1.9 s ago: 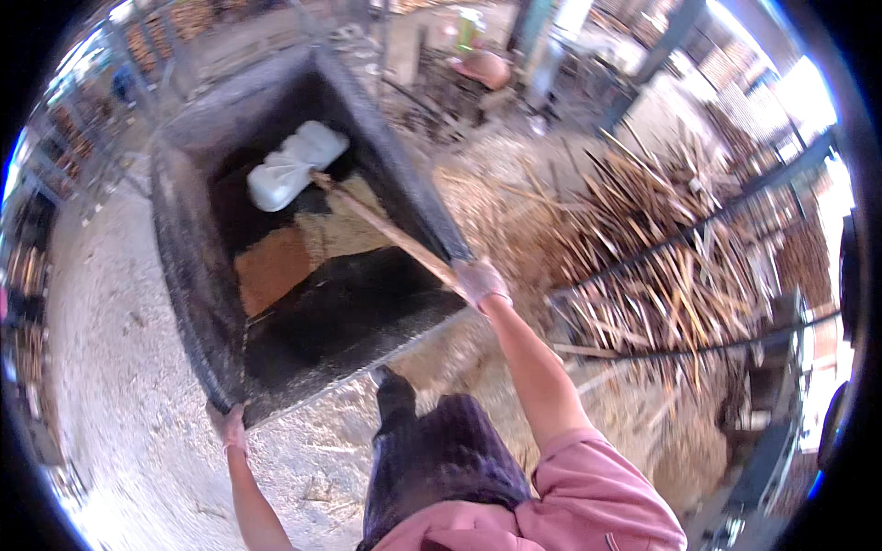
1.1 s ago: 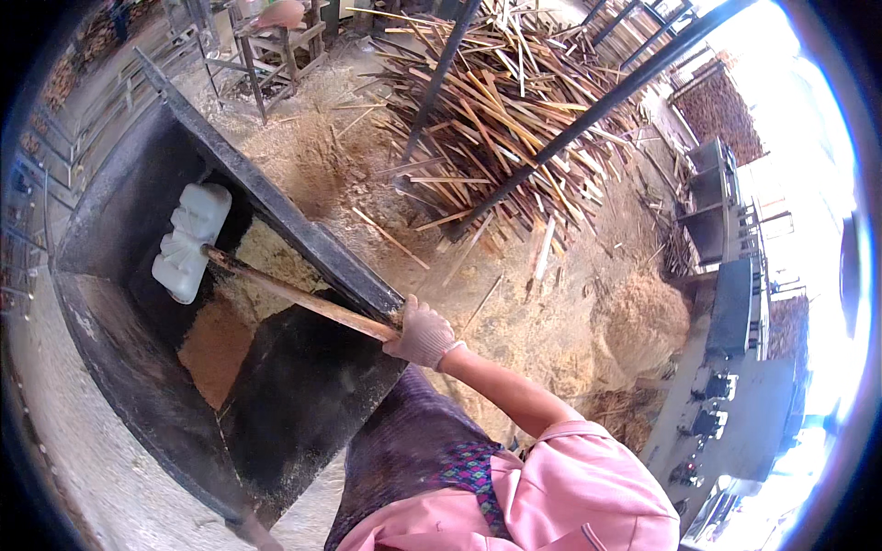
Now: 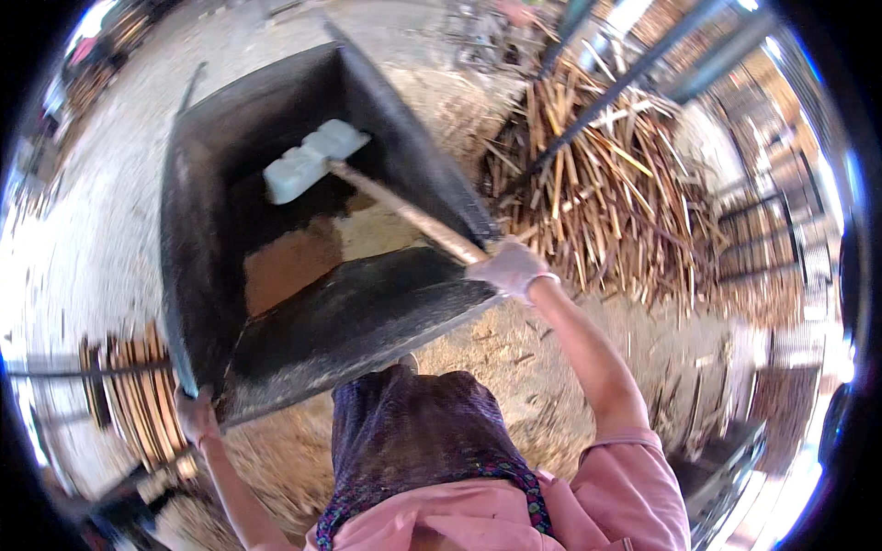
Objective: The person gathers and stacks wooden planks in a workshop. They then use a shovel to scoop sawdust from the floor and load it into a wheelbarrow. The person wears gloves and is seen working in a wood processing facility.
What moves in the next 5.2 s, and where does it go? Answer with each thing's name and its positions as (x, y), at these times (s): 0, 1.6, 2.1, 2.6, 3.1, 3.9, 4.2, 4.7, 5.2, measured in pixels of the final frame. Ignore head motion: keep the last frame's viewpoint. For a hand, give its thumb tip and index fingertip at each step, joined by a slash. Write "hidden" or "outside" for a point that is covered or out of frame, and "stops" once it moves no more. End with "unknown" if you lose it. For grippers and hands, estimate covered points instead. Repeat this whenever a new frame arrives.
black two-wheeled cart: (314, 241) (358, 329) stops
white scoop shovel with wooden handle: (351, 176) (587, 485) (636, 501) (562, 462) (624, 503) (627, 384) (621, 383) (584, 445) (571, 455)
left hand: (205, 390)/(187, 383) (681, 489)/(650, 506) (647, 479)/(635, 490) (625, 412)/(612, 418) (674, 383)/(671, 384) (713, 332)/(711, 327) (692, 339)/(690, 333) (643, 344)/(642, 343) (617, 354)/(616, 355)
right hand: (475, 275)/(501, 280) (632, 453)/(618, 451) (625, 480)/(617, 480) (530, 430)/(522, 440) (642, 497)/(637, 493) (634, 357)/(635, 354) (632, 358)/(633, 356) (597, 434)/(598, 430) (582, 450)/(578, 445)

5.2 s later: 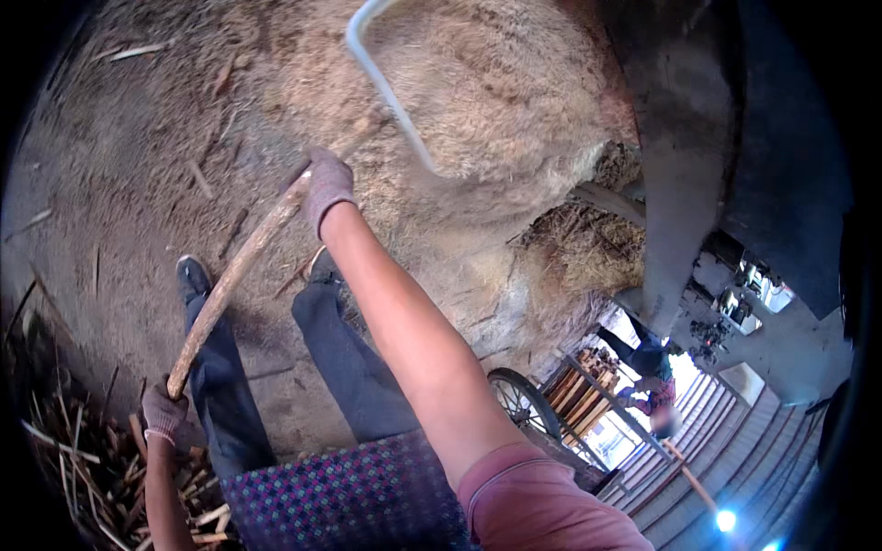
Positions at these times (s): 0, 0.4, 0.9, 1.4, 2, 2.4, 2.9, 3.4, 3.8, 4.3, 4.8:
white scoop shovel with wooden handle: (347, 149) (319, 193) (410, 416) (592, 516) outside outside (240, 460) (350, 269) (345, 275) (363, 248) (370, 324)
left hand: (178, 395)/(173, 381) (156, 478)/(139, 462) outside/(114, 537) outside outside outside unknown
right hand: (317, 146)/(312, 157) (259, 218)/(255, 232) (353, 413)/(348, 429) (595, 536)/(587, 536) (554, 548)/(548, 550) outside (189, 486)/(191, 491) (306, 302)/(304, 312) (304, 299)/(300, 309) (316, 281)/(311, 290) (319, 366)/(315, 382)

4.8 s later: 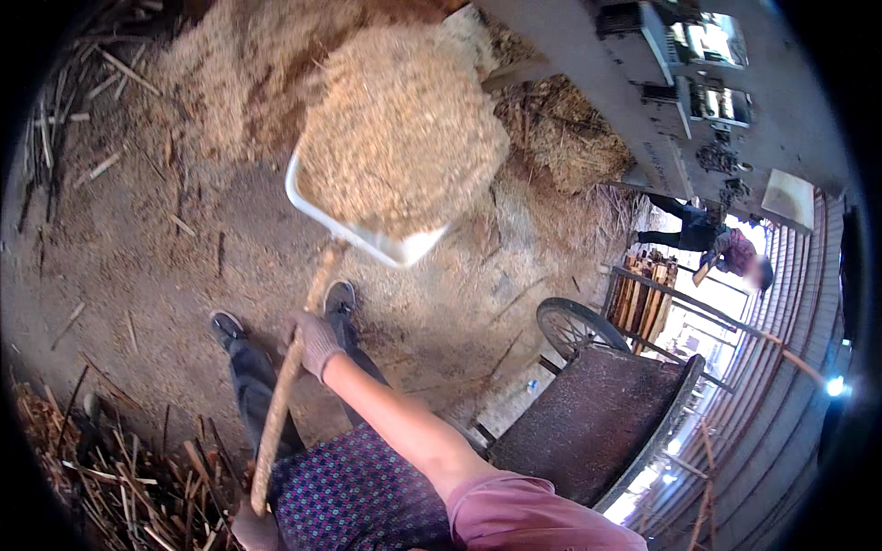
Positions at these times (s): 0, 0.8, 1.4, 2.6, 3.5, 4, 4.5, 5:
white scoop shovel with wooden handle: (328, 262) (636, 327) (721, 445) (568, 241) (566, 208) (474, 241) (595, 197) (449, 218)
left hand: (265, 509)/(249, 497) outside (594, 522)/(616, 492) (209, 467)/(185, 445) (479, 308)/(441, 284) (307, 494)/(231, 436) (505, 265)/(481, 250) (234, 518)/(175, 464)
right hand: (293, 310)/(293, 324) (592, 395)/(589, 403) (697, 427)/(690, 431) (528, 237)/(523, 240) (539, 207)/(534, 209) (468, 236)/(465, 244) (567, 197)/(563, 198) (392, 244)/(390, 254)

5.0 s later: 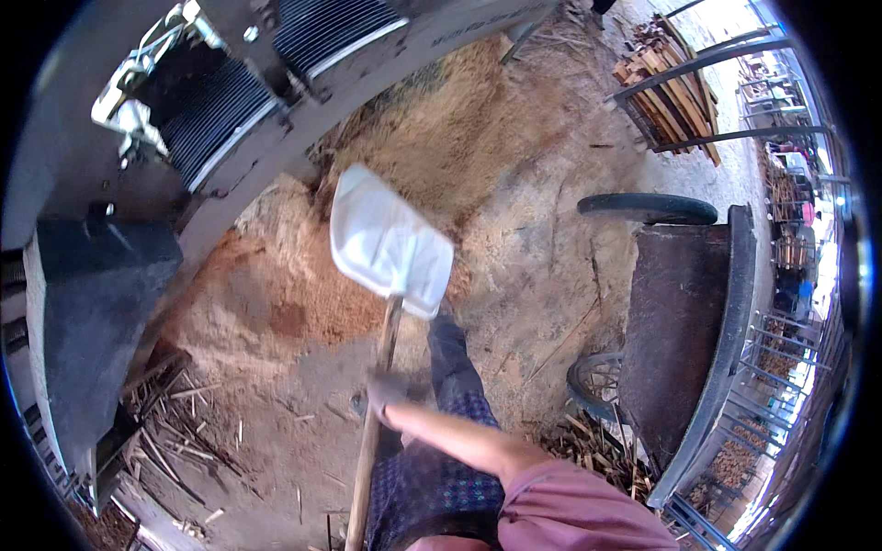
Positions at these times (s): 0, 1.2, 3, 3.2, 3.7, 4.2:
white scoop shovel with wooden handle: (393, 314) (504, 171) (458, 243) (458, 310) (428, 424) (382, 354)
left hand: (368, 550)/(347, 540) (435, 408)/(450, 390) (418, 506)/(428, 484) outside/(395, 530) outside (427, 537)/(417, 533)
right hand: (369, 385)/(375, 387) (469, 223)/(463, 233) (435, 305)/(436, 309) (424, 377)/(424, 383) (407, 464)/(411, 471) (377, 400)/(382, 405)

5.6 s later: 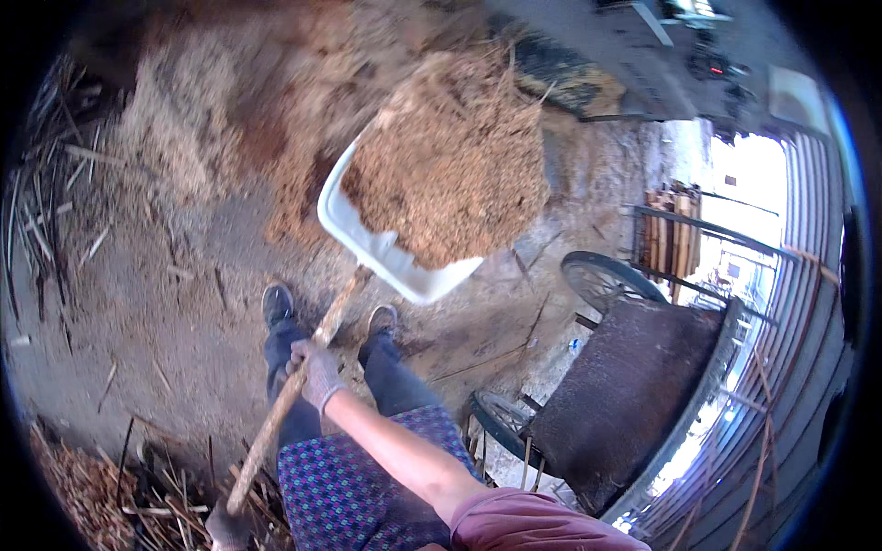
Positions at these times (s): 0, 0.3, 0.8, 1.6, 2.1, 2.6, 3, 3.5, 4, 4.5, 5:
white scoop shovel with wooden handle: (354, 284) (467, 266) (772, 283) (743, 438) (725, 231) (453, 279) (404, 342) (431, 238) (421, 249) (434, 248) (512, 250)
left hand: (241, 509)/(228, 499) (233, 550)/(220, 531) outside (453, 495)/(476, 444) (252, 482)/(235, 434) outside outside (389, 510)/(368, 506) (339, 443)/(327, 436) (327, 474)/(315, 470) outside/(292, 538)
right hand: (296, 342)/(300, 351) (365, 355)/(369, 366) (771, 309)/(766, 329) (714, 416)/(707, 429) (733, 246)/(720, 261) (387, 356)/(385, 374) (365, 434)/(369, 438) (403, 300)/(406, 306) (384, 294)/(386, 298) (387, 302)/(389, 306) (430, 340)/(429, 347)

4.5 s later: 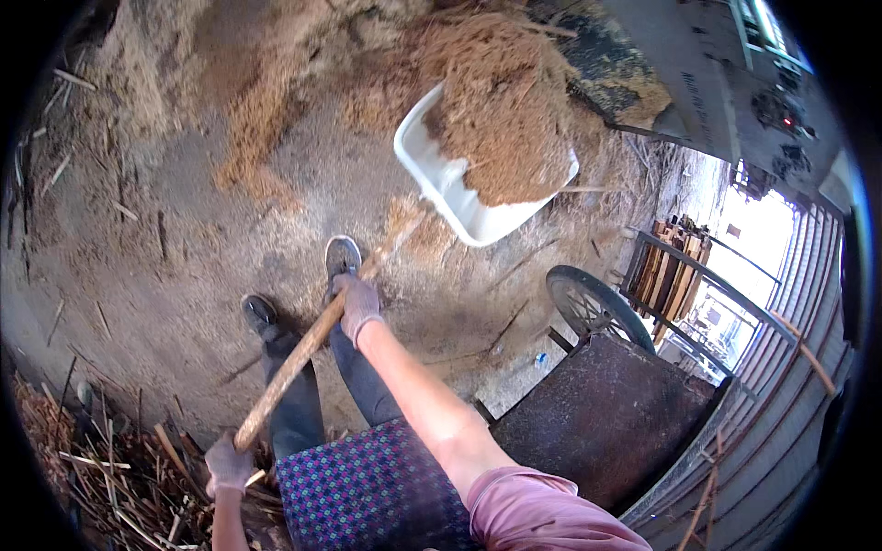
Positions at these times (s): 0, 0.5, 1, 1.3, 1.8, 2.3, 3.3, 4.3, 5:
white scoop shovel with wooden handle: (409, 227) (492, 281) (758, 410) (703, 538) outside (763, 430) (628, 157) (247, 156) (315, 230)
left hand: (245, 449)/(234, 441) (224, 532)/(200, 515) outside/(176, 548) outside outside (238, 509)/(234, 481) (634, 142)/(561, 179) unknown
right hand: (339, 280)/(340, 284) (350, 379)/(349, 383) (675, 547)/(660, 550) outside (599, 525)/(590, 535) (741, 502)/(734, 486) (548, 149)/(533, 153) (134, 216)/(128, 232) (207, 327)/(211, 332)

